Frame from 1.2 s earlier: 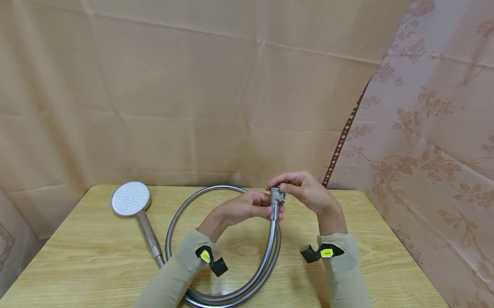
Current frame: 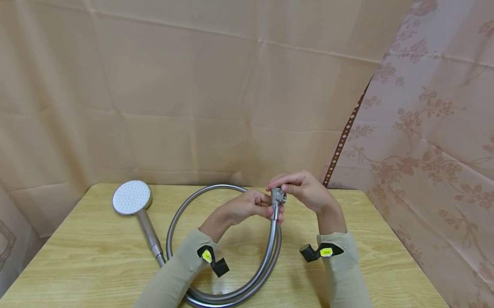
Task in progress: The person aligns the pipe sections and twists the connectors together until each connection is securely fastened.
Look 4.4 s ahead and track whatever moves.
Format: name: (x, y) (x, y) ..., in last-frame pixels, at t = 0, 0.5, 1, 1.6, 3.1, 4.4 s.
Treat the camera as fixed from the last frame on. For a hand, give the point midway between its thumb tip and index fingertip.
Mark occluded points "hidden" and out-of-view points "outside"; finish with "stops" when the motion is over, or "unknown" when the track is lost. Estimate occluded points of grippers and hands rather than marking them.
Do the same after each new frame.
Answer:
flexible metal shower hose: (267, 257) (267, 258) (267, 257) (266, 256) (260, 256) (254, 257)
small metal angle valve: (278, 195) (278, 196) (278, 196) (275, 193) (266, 187) (254, 185)
left hand: (279, 212) (279, 212) (278, 212) (278, 210) (269, 201) (262, 207)
right hand: (277, 188) (276, 188) (276, 188) (274, 186) (265, 180) (250, 176)

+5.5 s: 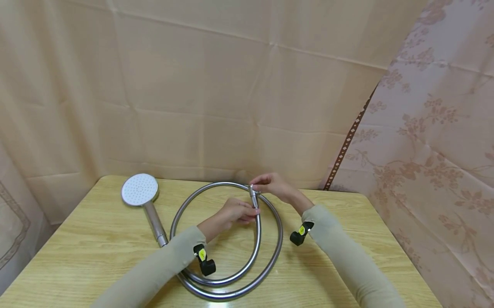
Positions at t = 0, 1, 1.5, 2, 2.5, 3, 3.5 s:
small metal angle valve: (252, 190) (251, 196) (251, 199) (251, 202) (253, 203) (252, 204) hidden
right hand: (252, 186) (253, 195) (252, 198) stops

